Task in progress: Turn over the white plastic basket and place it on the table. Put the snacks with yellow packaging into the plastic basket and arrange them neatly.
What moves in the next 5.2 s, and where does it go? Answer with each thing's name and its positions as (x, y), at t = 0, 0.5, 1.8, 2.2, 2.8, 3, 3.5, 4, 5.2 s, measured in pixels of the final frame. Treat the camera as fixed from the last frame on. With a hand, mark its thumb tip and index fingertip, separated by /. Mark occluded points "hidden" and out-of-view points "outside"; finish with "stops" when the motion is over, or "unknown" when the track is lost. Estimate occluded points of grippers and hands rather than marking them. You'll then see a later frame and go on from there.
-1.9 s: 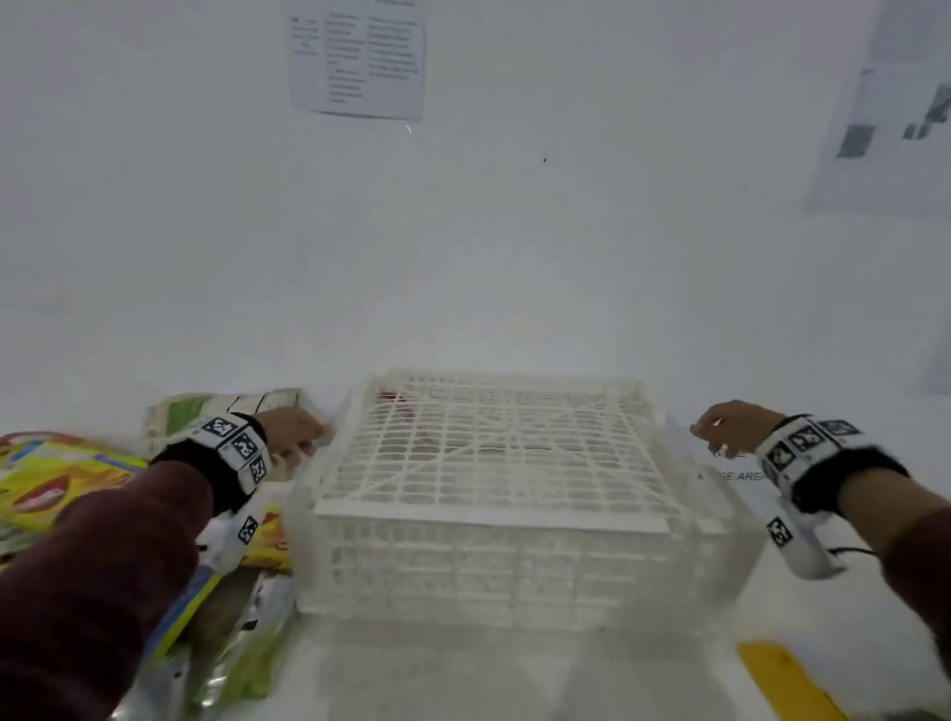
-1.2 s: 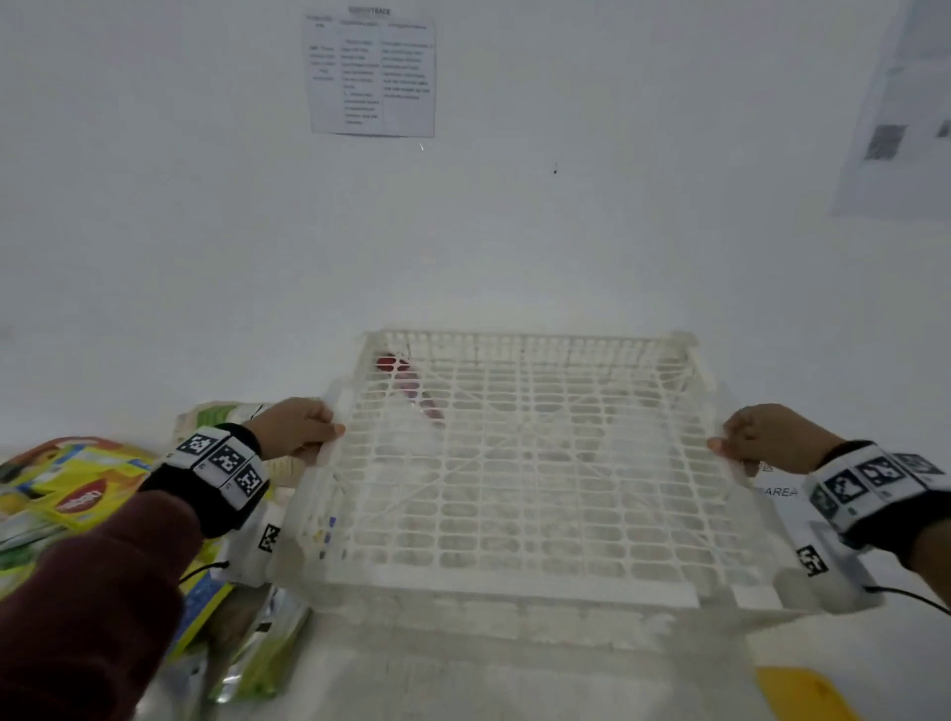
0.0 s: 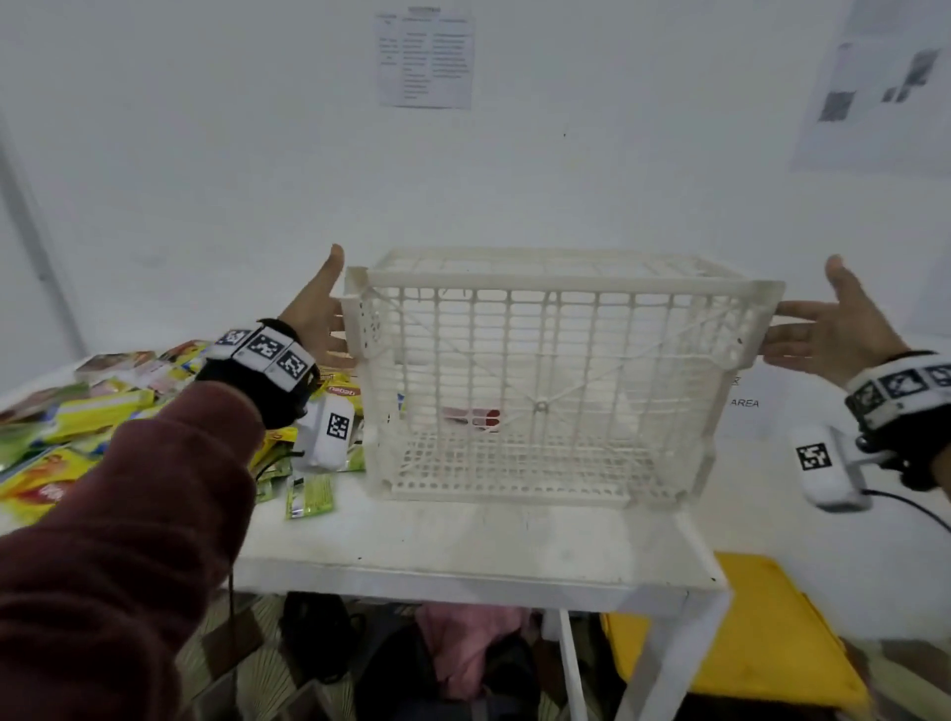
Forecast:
white plastic basket: (547, 387) (546, 334) (550, 336) (557, 325) (558, 343) (555, 385) (520, 433) (520, 433) (466, 398)
red and pink cone snack: (473, 418) (473, 418) (473, 418) (460, 410) (473, 451) (507, 507) (610, 424) (650, 490) (289, 404)
left hand: (340, 246)/(382, 319) (367, 232)/(366, 262) (393, 346)/(384, 341) (394, 322)/(391, 321) (394, 345)/(384, 335) (390, 396)/(375, 375) (385, 478)/(365, 449) (395, 432)/(393, 426) (117, 471)/(131, 458)
right hand: (831, 259)/(759, 313) (767, 241)/(761, 265) (521, 433)/(507, 428) (473, 422)/(463, 406) (503, 442)/(492, 442) (526, 506)/(521, 505) (633, 421)/(624, 411) (647, 451)/(641, 444) (205, 347)/(222, 328)

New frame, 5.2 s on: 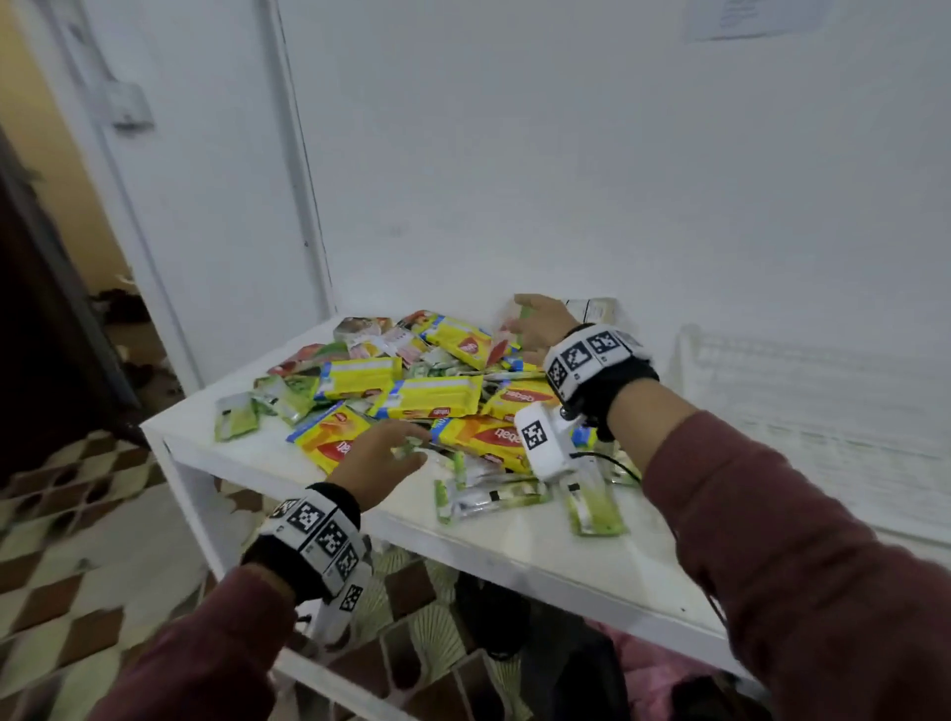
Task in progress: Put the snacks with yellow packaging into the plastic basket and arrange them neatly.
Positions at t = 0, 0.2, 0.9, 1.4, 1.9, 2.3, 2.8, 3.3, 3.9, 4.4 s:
red and pink cone snack: (549, 403) (500, 386) stops
yellow Nabati wafer pack: (431, 397) (431, 397) (442, 392) (374, 381) (331, 441) (331, 451) (317, 400) (456, 309) (859, 355) (908, 402)
yellow Nabati wafer pack: (336, 440) (336, 440) (336, 440) (336, 440) (336, 440) (355, 472) (359, 384) (503, 258) hidden hidden
yellow Nabati wafer pack: (523, 397) (523, 397) (537, 401) (493, 384) (483, 418) (482, 420) (470, 410) (658, 320) outside outside
yellow Nabati wafer pack: (483, 439) (483, 439) (483, 439) (483, 439) (483, 439) (456, 448) (430, 427) (580, 320) outside outside
left hand: (426, 451)/(433, 438) (402, 415)/(407, 408) (455, 386)/(439, 358) (390, 374)/(381, 340) (360, 430)/(364, 399) (349, 438)/(357, 406) (330, 399)/(333, 387) (489, 283)/(486, 278) (946, 292)/(871, 317) outside/(902, 379)
right hand: (505, 328)/(511, 306) (526, 364)/(531, 359) (524, 404)/(549, 379) (480, 378)/(491, 364) (470, 406)/(498, 375) (469, 411)/(498, 379) (454, 403)/(479, 375) (647, 314)/(678, 288) outside outside

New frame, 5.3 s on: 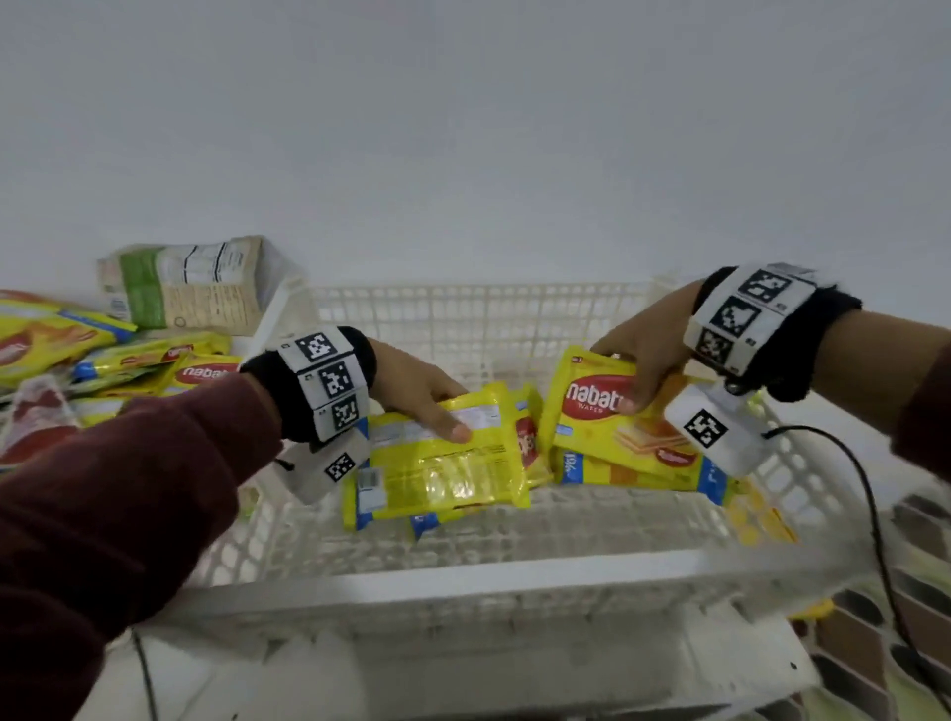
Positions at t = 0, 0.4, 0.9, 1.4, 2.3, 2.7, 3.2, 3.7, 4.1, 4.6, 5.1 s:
yellow Nabati wafer pack: (438, 461) (402, 514) (429, 523) (466, 385) (419, 376) (397, 389) (392, 386) (394, 388) (388, 383) stops
yellow Nabati wafer pack: (513, 446) (445, 504) (445, 504) (445, 504) (445, 504) (445, 504) (445, 504) (445, 504) (443, 499) (438, 494) (436, 505)
yellow Nabati wafer pack: (632, 418) (597, 494) (598, 497) (595, 452) (573, 394) (518, 383) (506, 376) (503, 382) (513, 387) stops
yellow Nabati wafer pack: (617, 473) (615, 475) (612, 478) (608, 482) (608, 482) (608, 482) (608, 482) (608, 482) (608, 485) (575, 457) (570, 456)
left hand: (485, 459)/(479, 449) (450, 473)/(465, 431) (420, 561)/(496, 475) (452, 409)/(445, 326) (387, 419)/(416, 338) (370, 414)/(375, 375) (367, 402)/(419, 363) (369, 419)/(418, 363) (458, 494)/(481, 426) (456, 521)/(478, 405) (432, 449)/(518, 458)
right hand: (623, 413)/(592, 391) (582, 442)/(538, 393) (593, 552)/(529, 445) (593, 499)/(532, 410) (568, 454)/(524, 360) (505, 432)/(480, 352) (501, 430)/(469, 354) (493, 414)/(470, 344) (556, 494)/(513, 423) (523, 433)/(521, 370) (606, 439)/(501, 395)

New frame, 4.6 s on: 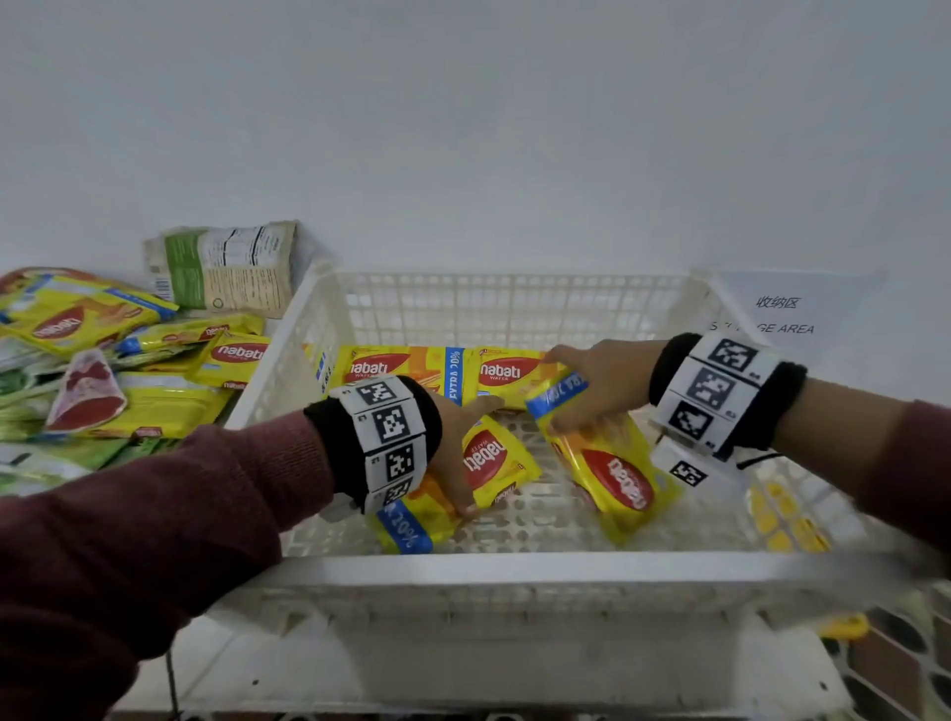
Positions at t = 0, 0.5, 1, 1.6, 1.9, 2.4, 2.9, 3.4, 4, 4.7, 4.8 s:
yellow Nabati wafer pack: (458, 483) (456, 494) (455, 503) (448, 308) (432, 315) (421, 352) (426, 370) (428, 377) (440, 376) (418, 372) (418, 372)
yellow Nabati wafer pack: (599, 453) (593, 453) (591, 455) (536, 376) (527, 379) (532, 372) (530, 374) (529, 373) (531, 372) (493, 369) (493, 369)
left hand: (475, 511)/(502, 396) (453, 438)/(540, 452) (438, 456)/(537, 469) (425, 361)/(442, 256) (420, 364)/(418, 277) (401, 388)/(404, 320) (407, 397)/(427, 329) (418, 379)/(456, 340) (428, 415)/(443, 333) outside outside
right hand: (546, 427)/(547, 363) (632, 437)/(526, 387) (613, 453)/(538, 420) (532, 408)/(547, 345) (549, 435)/(524, 343) (564, 417)/(515, 338) (568, 408)/(516, 343) (562, 408)/(524, 340) (571, 415)/(524, 331) (19, 341)/(49, 287) (26, 354)/(61, 303)

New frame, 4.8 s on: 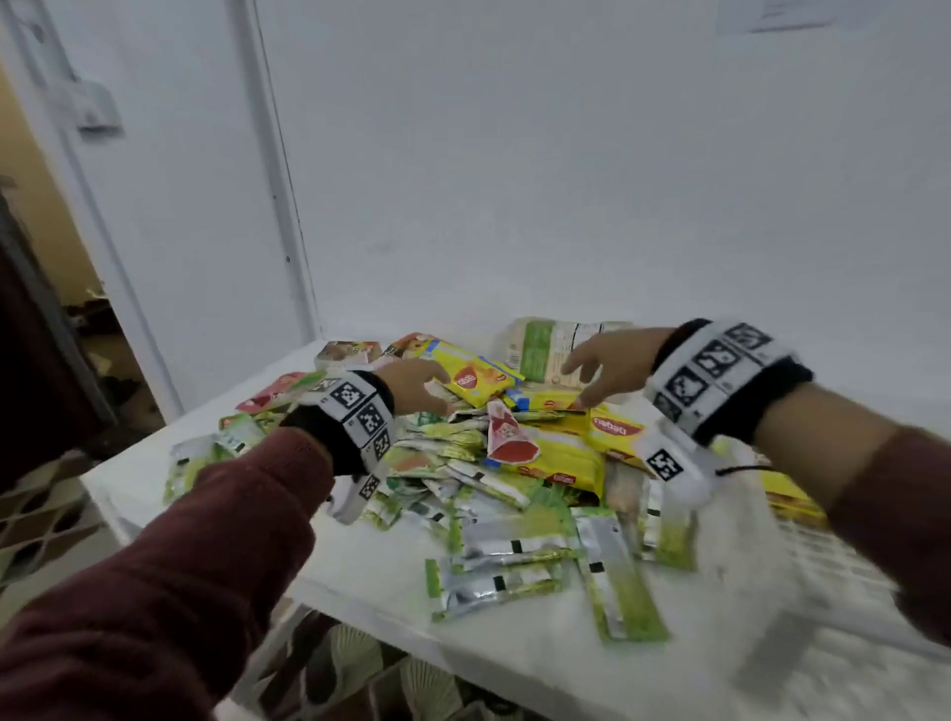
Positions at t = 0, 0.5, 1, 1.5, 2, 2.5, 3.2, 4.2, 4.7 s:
yellow Nabati wafer pack: (468, 373) (468, 373) (483, 376) (483, 367) (547, 389) (544, 377) (540, 219) outside (889, 576)
yellow Nabati wafer pack: (545, 400) (545, 400) (545, 400) (545, 400) (536, 413) (520, 394) hidden (923, 530) (862, 621)
yellow Nabati wafer pack: (562, 458) (573, 479) (580, 405) (618, 429) (612, 428) (600, 422) (636, 279) outside outside
yellow Nabati wafer pack: (620, 433) (617, 442) (614, 450) (612, 459) (614, 467) (611, 461) (586, 314) (930, 548) outside
left hand: (453, 406)/(446, 379) (460, 396)/(460, 379) (478, 374)/(460, 353) (473, 360)/(460, 349) (537, 382)/(528, 385) (540, 368)/(524, 377) (530, 222)/(521, 219) outside/(907, 431) (921, 482)/(878, 448)
right hand: (573, 402)/(566, 368) (547, 474)/(565, 445) (577, 404)/(582, 373) (608, 424)/(628, 417) (608, 427)/(622, 424) (600, 431)/(605, 419) (622, 296)/(638, 265) outside outside

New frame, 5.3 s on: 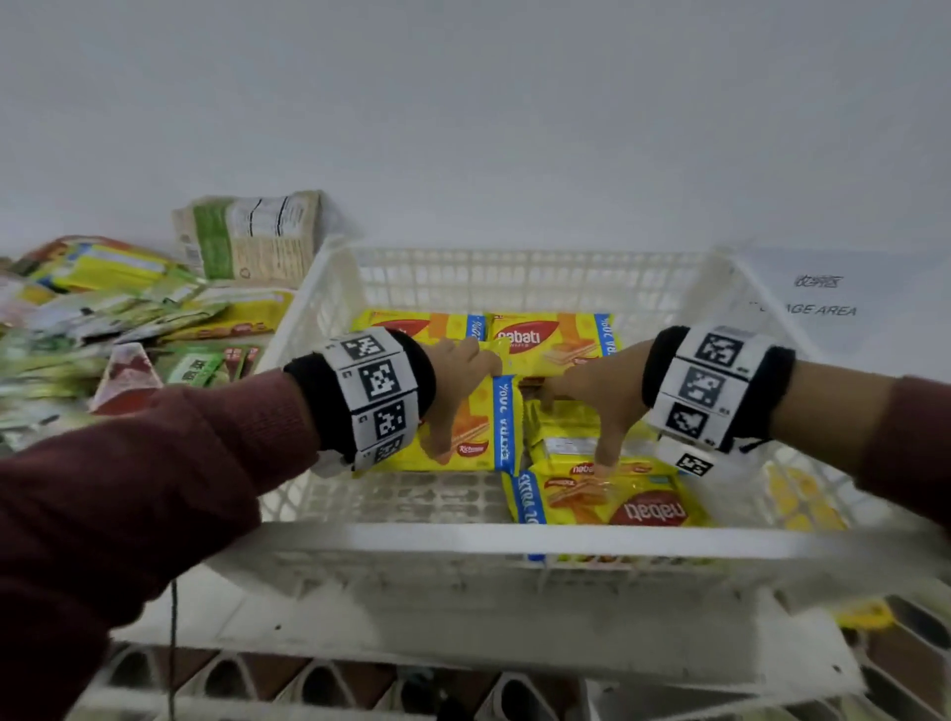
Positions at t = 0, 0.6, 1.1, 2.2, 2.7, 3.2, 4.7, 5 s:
yellow Nabati wafer pack: (453, 427) (464, 416) (461, 410) (451, 345) (438, 340) (430, 335) (404, 332) (404, 332)
yellow Nabati wafer pack: (580, 434) (580, 433) (598, 388) (577, 411) (584, 361) (545, 328) (551, 335) (551, 335)
left hand: (440, 458)/(493, 368) (424, 459)/(503, 358) (409, 458)/(490, 359) (419, 396)/(465, 288) (413, 358)/(464, 293) (405, 349)/(463, 303) (472, 494)/(504, 417) (469, 484)/(506, 419)
right hand: (597, 472)/(546, 400) (608, 478)/(542, 396) (599, 412)/(565, 393) (570, 443)/(518, 336) (585, 408)/(537, 315) (547, 363)/(523, 301) (584, 506)/(556, 464) (578, 503)/(560, 458)

